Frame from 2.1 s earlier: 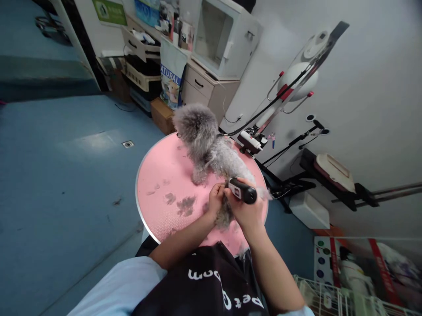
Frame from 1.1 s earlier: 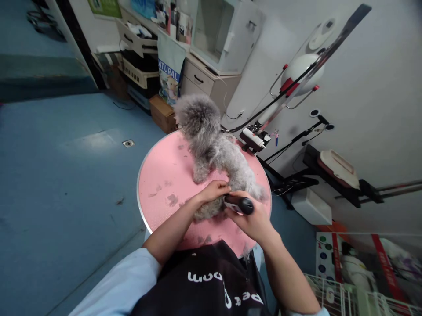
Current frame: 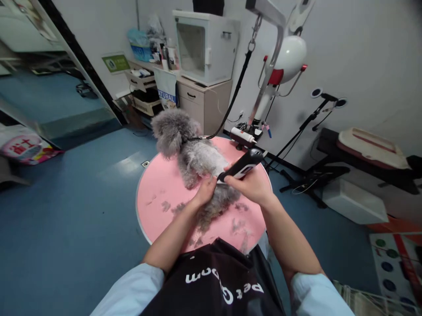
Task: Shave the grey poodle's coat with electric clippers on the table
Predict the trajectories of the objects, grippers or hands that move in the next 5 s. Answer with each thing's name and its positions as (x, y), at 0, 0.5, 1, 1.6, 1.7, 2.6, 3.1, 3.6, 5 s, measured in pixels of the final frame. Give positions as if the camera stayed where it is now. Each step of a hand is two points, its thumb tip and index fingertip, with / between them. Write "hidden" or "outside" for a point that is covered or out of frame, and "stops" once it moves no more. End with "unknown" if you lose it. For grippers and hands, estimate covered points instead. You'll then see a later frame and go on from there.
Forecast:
black electric clippers: (241, 166) (245, 207) (244, 219) (253, 216) (247, 215) (228, 214) (217, 215) (212, 207) (234, 217)
grey poodle: (195, 155) (197, 158) (199, 159) (200, 154) (201, 153) (198, 149) (204, 151) (204, 152) (197, 150)
left hand: (218, 175)/(220, 187) (221, 179)/(221, 191) (222, 176)/(223, 190) (226, 173)/(232, 184) (227, 172)/(233, 184) (237, 189)/(236, 190) (237, 185)/(231, 188) (237, 184)/(228, 187) (234, 181)/(234, 188)
right hand: (226, 183)/(227, 177) (231, 209)/(233, 195) (234, 216)/(236, 206) (238, 212)/(246, 205) (235, 212)/(242, 205) (224, 214)/(231, 204) (219, 212)/(218, 201) (215, 206)/(213, 197) (227, 217)/(229, 205)

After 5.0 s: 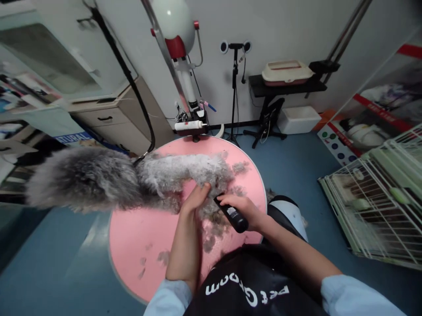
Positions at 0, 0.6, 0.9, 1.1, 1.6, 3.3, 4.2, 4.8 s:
black electric clippers: (231, 214) (233, 207) (235, 205) (232, 206) (239, 212) (252, 189) (239, 189) (236, 177)
grey poodle: (144, 178) (138, 179) (137, 180) (134, 184) (130, 184) (139, 179) (146, 186) (169, 181)
left hand: (208, 180)/(214, 182) (208, 178)/(214, 183) (209, 178)/(214, 183) (209, 179)/(215, 183) (214, 177)/(220, 186) (196, 169)/(206, 180) (201, 185)/(206, 192) (199, 185)/(206, 183)
right hand: (225, 219)/(219, 209) (225, 213)/(221, 203) (227, 212)/(221, 203) (228, 212)/(220, 202) (225, 215)/(226, 204) (244, 196)/(246, 188) (230, 197)/(232, 185) (233, 182)/(232, 177)

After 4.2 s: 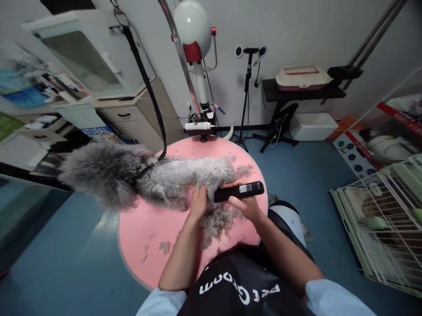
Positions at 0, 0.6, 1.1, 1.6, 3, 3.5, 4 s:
black electric clippers: (239, 190) (238, 179) (235, 176) (239, 184) (253, 190) (255, 206) (248, 213)
grey poodle: (155, 179) (175, 176) hidden hidden (177, 176) (174, 179) (171, 181)
left hand: (204, 183)/(208, 190) (202, 183)/(209, 181) unknown
right hand: (230, 197)/(233, 186) (234, 183)/(235, 178) (229, 182)/(228, 179) (238, 187)/(238, 184) (244, 198)/(244, 190) (243, 215)/(247, 201) (238, 218)/(238, 208)

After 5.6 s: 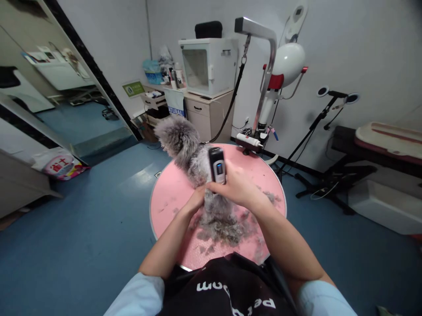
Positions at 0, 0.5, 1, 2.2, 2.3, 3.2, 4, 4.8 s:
black electric clippers: (218, 167) (273, 177) (256, 191) (264, 204) (264, 200) (248, 216) (265, 202) (264, 205)
grey poodle: (199, 165) (201, 160) (214, 159) (212, 164) (213, 163) (208, 164) (214, 163) (208, 164)
left hand: (211, 185)/(210, 183) (227, 197)/(230, 200) (227, 165)/(227, 172) (235, 164)/(229, 170) (235, 165)/(229, 169) (238, 165)/(230, 172) (232, 167)/(227, 173) (227, 192)/(222, 186)
right hand: (210, 180)/(221, 169) (275, 170)/(271, 179) (255, 187)/(253, 192) (248, 203)/(255, 195) (247, 203)/(255, 195) (234, 212)/(243, 201) (252, 206)/(256, 199) (262, 202)/(260, 202)

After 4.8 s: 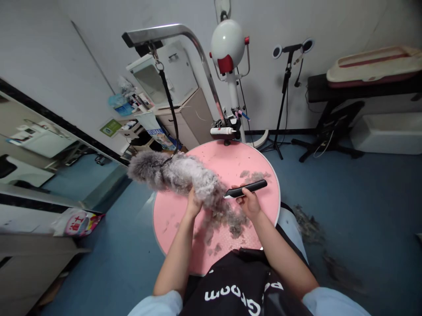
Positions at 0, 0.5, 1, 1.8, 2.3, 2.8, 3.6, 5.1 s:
black electric clippers: (246, 189) (249, 189) (244, 187) (244, 183) (238, 192) (238, 192) (236, 191) (225, 192)
left hand: (206, 192)/(202, 187) (209, 181)/(209, 178) (207, 180)/(210, 177) (207, 180)/(208, 178) (202, 179)/(206, 179) (202, 183)/(203, 183) (201, 179)/(205, 182) (204, 178)/(208, 176)
right hand: (242, 188)/(243, 187) (246, 184)/(246, 191) (245, 182)/(242, 190) (236, 184)/(236, 185) (230, 195)/(236, 190) (233, 193)/(234, 189) (229, 193)/(233, 190) (221, 195)/(223, 188)

